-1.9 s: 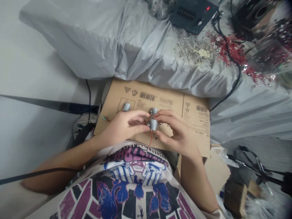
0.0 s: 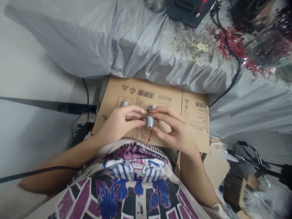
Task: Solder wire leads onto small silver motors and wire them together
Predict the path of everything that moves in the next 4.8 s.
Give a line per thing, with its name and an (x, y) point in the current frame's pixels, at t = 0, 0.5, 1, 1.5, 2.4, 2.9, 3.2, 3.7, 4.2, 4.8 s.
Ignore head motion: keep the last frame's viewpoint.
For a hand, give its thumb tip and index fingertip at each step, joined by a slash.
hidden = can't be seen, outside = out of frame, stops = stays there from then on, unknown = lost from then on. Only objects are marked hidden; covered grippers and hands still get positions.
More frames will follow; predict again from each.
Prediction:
small silver motor with wires and circuit board: (150, 122) (150, 121) (149, 119) (148, 118) (147, 119) (148, 118) (149, 118) (155, 116) (154, 117) (151, 118)
left hand: (146, 123)/(145, 114) (146, 123)/(147, 115) (144, 121)/(144, 112) (144, 121)/(143, 114) (143, 120)/(146, 117) (143, 121)/(145, 114) (143, 122)/(147, 112) (141, 119)/(145, 108) (146, 124)/(148, 115) (144, 122)/(147, 110)
right hand: (153, 128)/(148, 116) (151, 128)/(148, 117) (151, 125)/(147, 115) (150, 124)/(147, 114) (150, 125)/(146, 115) (151, 124)/(147, 114) (152, 124)/(147, 113) (157, 122)/(155, 111) (156, 124)/(154, 111) (153, 125)/(149, 113)

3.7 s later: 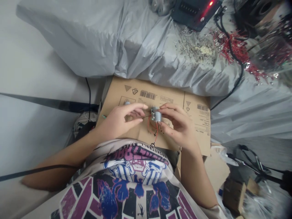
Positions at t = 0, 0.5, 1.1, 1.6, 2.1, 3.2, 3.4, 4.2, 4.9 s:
small silver motor with wires and circuit board: (158, 117) (156, 118) (153, 119) (155, 118) (155, 119) (152, 124) (150, 125) (150, 124) (152, 122)
left hand: (143, 120)/(148, 109) (148, 125)/(150, 116) (146, 123)/(150, 111) (144, 124)/(149, 118) (146, 120)/(150, 119) (149, 118)/(147, 112) (150, 119)/(145, 113) (150, 118)/(143, 114) (148, 121)/(146, 114)
right hand: (159, 124)/(158, 112) (158, 125)/(157, 113) (155, 126)/(152, 114) (156, 125)/(155, 114) (157, 126)/(155, 115) (153, 131)/(150, 120) (150, 132)/(148, 121) (151, 130)/(149, 120) (153, 129)/(151, 118)

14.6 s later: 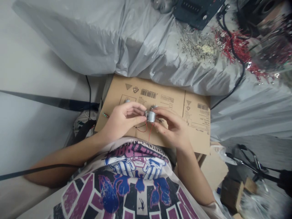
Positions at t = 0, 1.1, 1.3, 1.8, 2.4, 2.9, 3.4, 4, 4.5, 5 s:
left hand: (149, 120)/(146, 111) (149, 117)/(148, 113) (148, 114)/(147, 110) (148, 120)/(145, 109) (150, 120)/(145, 111) (148, 120)/(147, 112) (150, 121)/(147, 112) (149, 120)/(149, 113) (151, 120)/(149, 112) (152, 119)/(148, 112)

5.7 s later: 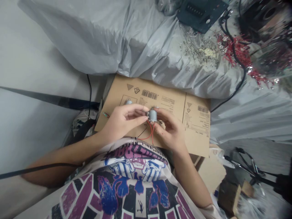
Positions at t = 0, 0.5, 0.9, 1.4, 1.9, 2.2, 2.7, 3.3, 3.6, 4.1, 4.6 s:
small silver motor with wires and circuit board: (153, 116) (154, 116) (153, 116) (154, 116) (155, 122) (158, 125) (160, 124) (163, 123) (157, 131) (156, 129) (155, 129)
left hand: (150, 118)/(149, 112) (151, 120)/(149, 112) (150, 119)/(149, 114) (147, 117)/(150, 110) (141, 119)/(145, 120) (142, 129)/(140, 127) (142, 127)/(152, 117) (150, 125)/(150, 119) (144, 129)/(138, 125) (153, 136)/(150, 126) (156, 131)/(149, 123)
right hand: (152, 125)/(154, 110) (152, 125)/(155, 110) (151, 126)/(154, 111) (151, 126)/(155, 111) (154, 130)/(153, 116) (158, 134)/(157, 119) (159, 134)/(159, 117) (161, 133)/(162, 117) (158, 140)/(155, 125) (156, 138)/(153, 124) (154, 136)/(153, 124)

